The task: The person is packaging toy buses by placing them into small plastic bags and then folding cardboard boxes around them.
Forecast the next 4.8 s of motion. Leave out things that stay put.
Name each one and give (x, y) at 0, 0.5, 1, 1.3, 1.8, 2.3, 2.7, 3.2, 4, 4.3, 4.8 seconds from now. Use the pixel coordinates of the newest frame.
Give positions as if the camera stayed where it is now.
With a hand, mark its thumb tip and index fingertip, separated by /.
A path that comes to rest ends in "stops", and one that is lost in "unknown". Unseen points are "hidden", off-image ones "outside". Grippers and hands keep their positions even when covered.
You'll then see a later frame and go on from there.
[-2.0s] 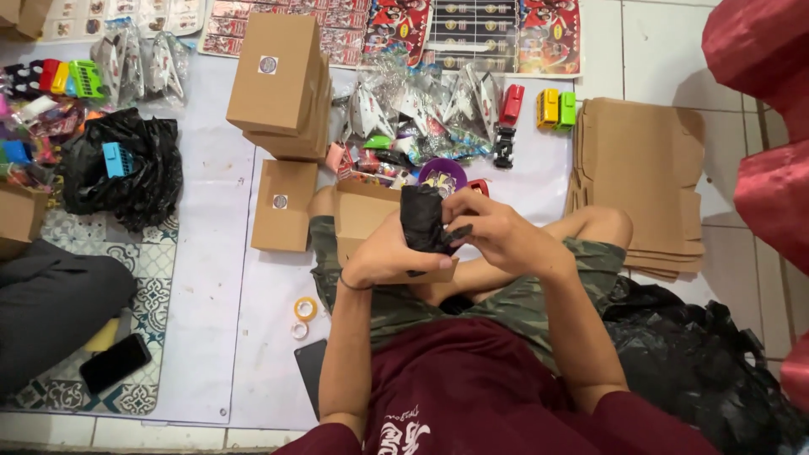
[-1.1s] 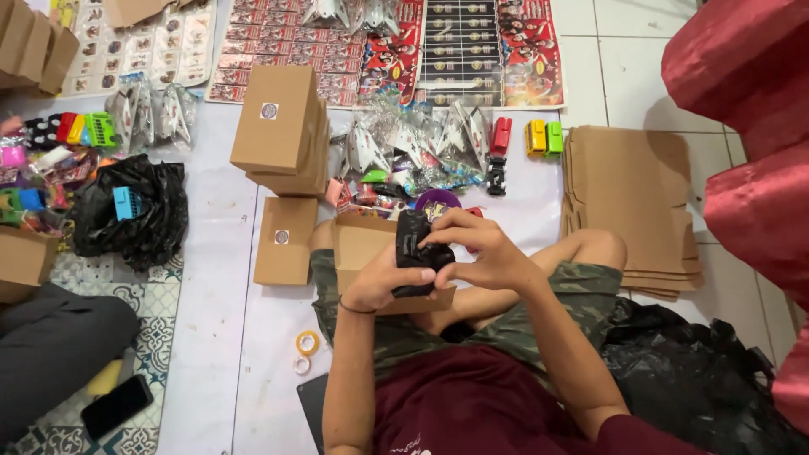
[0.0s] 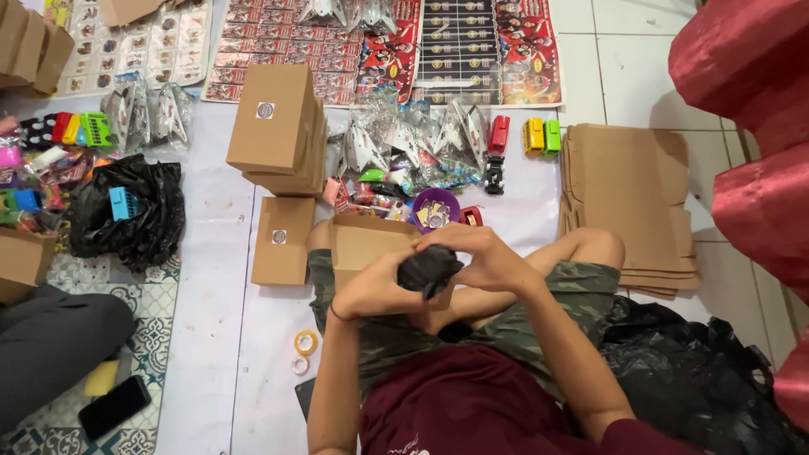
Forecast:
black plastic-wrapped bundle: (429, 269) (424, 267) (442, 283) (438, 279) (448, 229) (393, 278) (361, 322) (361, 298) (345, 298) (338, 305) (328, 312)
brown cardboard box: (372, 253) (372, 253) (372, 253) (372, 253) (372, 253) (339, 273) (324, 285) (333, 269) (307, 269) (294, 266) (261, 267)
left hand: (439, 308)/(437, 265) (426, 288)/(422, 236) (446, 295)/(453, 272) (424, 298)/(430, 237) (407, 318)/(426, 324) (392, 288)/(366, 288) (360, 315)/(357, 311) (334, 322)/(364, 283) (315, 310)/(322, 277) (307, 307)/(319, 277) (296, 306)/(312, 283)
right hand: (431, 283)/(420, 250) (439, 298)/(423, 238) (444, 263)/(444, 283) (441, 264)/(429, 261) (463, 229)/(448, 225) (396, 281)/(401, 284) (367, 335)/(363, 307) (365, 304)/(369, 269) (351, 316)/(346, 281) (341, 324)/(332, 283) (448, 235)/(443, 227)

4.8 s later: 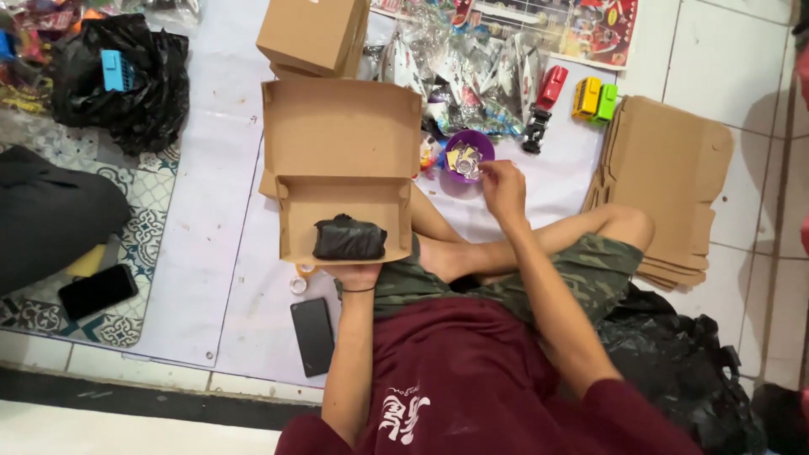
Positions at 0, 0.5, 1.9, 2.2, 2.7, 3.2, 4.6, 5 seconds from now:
black plastic-wrapped bundle: (349, 239) (349, 239) (425, 248) (429, 250) (427, 251) (424, 247) hidden hidden
brown cardboard box: (344, 197) (327, 191) (461, 220) (463, 222) (468, 223) (466, 222) (473, 202) (473, 193)
left hand: (315, 227)/(335, 204) (314, 228)/(335, 213) (377, 237)/(403, 239) (378, 239)/(407, 239) (372, 239)/(407, 235) (364, 235)/(404, 227) (358, 181)/(416, 141) (377, 167)/(422, 137)
right hand: (480, 178)/(477, 168) (455, 158)/(459, 156) (439, 207)/(450, 215) (434, 197)/(446, 203) (442, 197)/(452, 205) (453, 204)/(450, 199) (534, 201)/(531, 190) (535, 195)/(524, 183)

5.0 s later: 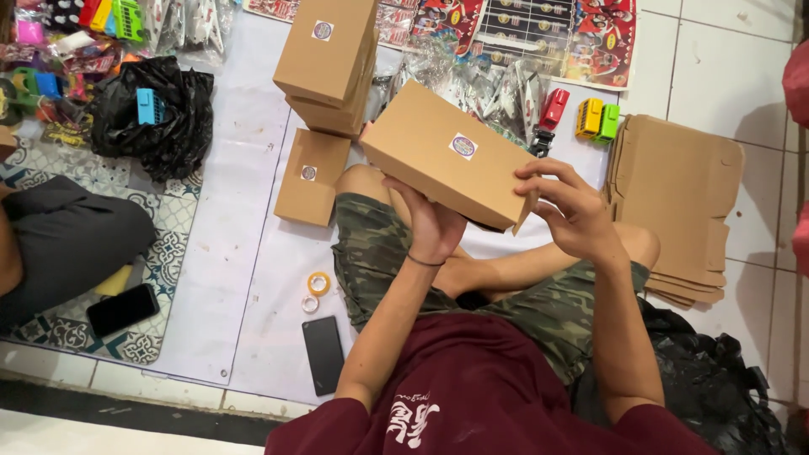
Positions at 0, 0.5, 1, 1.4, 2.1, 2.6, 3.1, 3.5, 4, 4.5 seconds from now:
brown cardboard box: (449, 159) (446, 151) (455, 136) (455, 129) (471, 139) (497, 178) (453, 227) (410, 263) (442, 253) (446, 247)
left hand: (384, 177)/(427, 153) (377, 178)/(427, 148) (428, 179)/(452, 151) (475, 207)/(468, 174) (489, 218)/(485, 192) (445, 191)/(411, 169) (426, 251)/(395, 200) (401, 277)/(381, 253) (432, 277)/(436, 254) (437, 276)/(441, 253)
right hand: (530, 198)/(517, 185) (523, 199)/(513, 188) (497, 217)/(510, 162) (497, 227)/(508, 168) (487, 242)/(519, 171) (564, 235)/(548, 182) (521, 219)/(488, 203) (431, 281)/(431, 236) (448, 272)/(450, 230) (516, 198)/(523, 196)

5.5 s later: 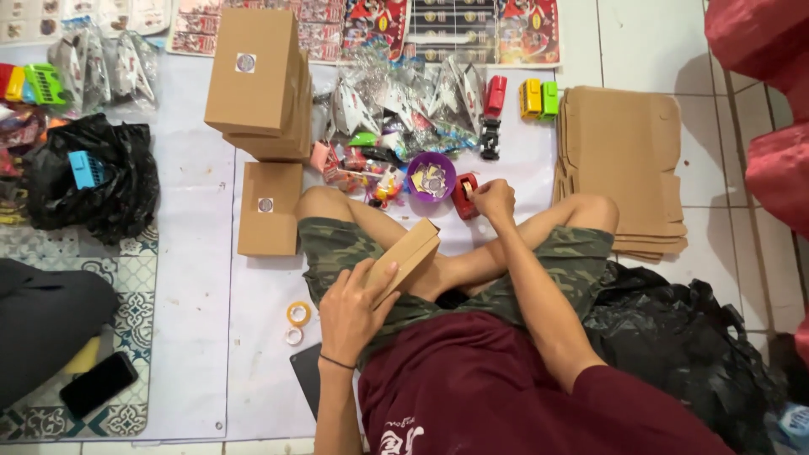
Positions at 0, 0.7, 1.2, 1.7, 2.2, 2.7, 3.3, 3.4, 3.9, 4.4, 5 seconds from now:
right hand: (475, 195)/(476, 194) (476, 205)/(493, 192) (478, 210)/(487, 209) (475, 219)/(480, 218) (473, 217)/(478, 216) (470, 223)/(480, 212) (470, 232)/(477, 215) (470, 230)/(478, 214) (452, 205)/(476, 207) (486, 219)/(495, 217) (492, 215)/(495, 211)

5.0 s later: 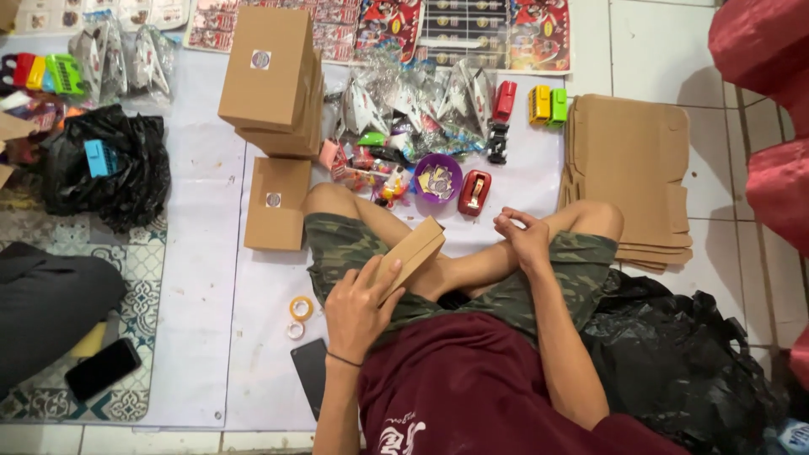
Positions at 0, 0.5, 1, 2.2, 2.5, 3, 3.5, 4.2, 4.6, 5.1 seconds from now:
brown cardboard box: (407, 258) (413, 221) (424, 222) (414, 215) (422, 214) (431, 219) (434, 219) (478, 215) (416, 219) (245, 212)
left hand: (403, 290)/(400, 263) (405, 249)/(406, 234) (426, 243)/(426, 232) (422, 243)/(439, 227) (425, 243)/(438, 229) (434, 247)/(441, 224) (436, 249)/(439, 225) (492, 257)/(518, 238) (419, 282)/(345, 253) (235, 252)/(194, 260)
right hand: (500, 218)/(503, 215) (454, 247)/(453, 238) (437, 250)/(452, 211) (433, 241)/(458, 245) (432, 238)/(449, 246) (435, 237)/(452, 249) (435, 239)/(453, 250) (507, 213)/(498, 219) (445, 222)/(450, 214) (266, 210)/(289, 167)

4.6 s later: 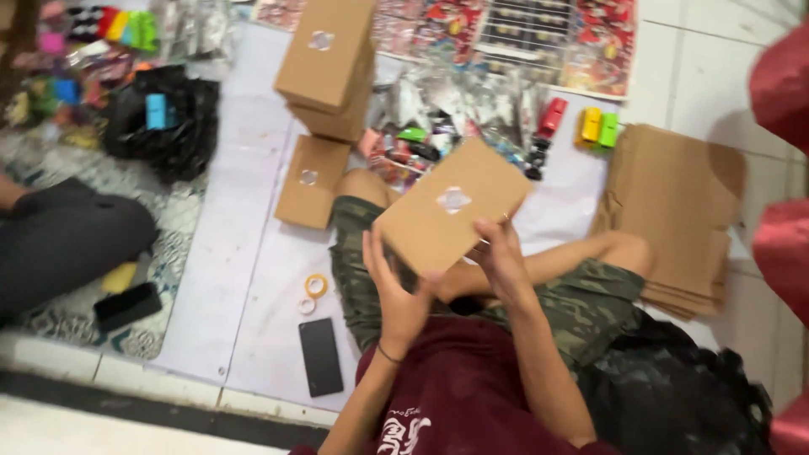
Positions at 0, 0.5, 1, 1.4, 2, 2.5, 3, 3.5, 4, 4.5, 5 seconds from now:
brown cardboard box: (453, 209) (279, 172) (284, 162) (286, 158) (285, 163) (285, 174) (285, 183) (293, 180) (310, 165) stops
thin pink stick: hidden hidden hidden hidden hidden hidden hidden (458, 229) (518, 212) (498, 203) (478, 159)
left hand: (445, 269)/(378, 229) (271, 211)/(232, 211) (282, 200)/(246, 199) (278, 190)/(252, 194) (276, 191)/(259, 201) (272, 188)/(246, 210) (272, 194)/(241, 213) (277, 197)/(246, 213) (336, 197)/(310, 192) (489, 209)/(497, 203) (470, 177)/(475, 171)
right hand: (480, 217)/(485, 211) (306, 176)/(334, 139) (318, 158)/(333, 132) (318, 153)/(337, 127) (316, 161)/(334, 136) (393, 174)/(388, 191) (435, 247)/(434, 243) (445, 258)/(444, 246) (526, 207)/(520, 200) (533, 200)/(537, 190) (605, 227)/(617, 225)

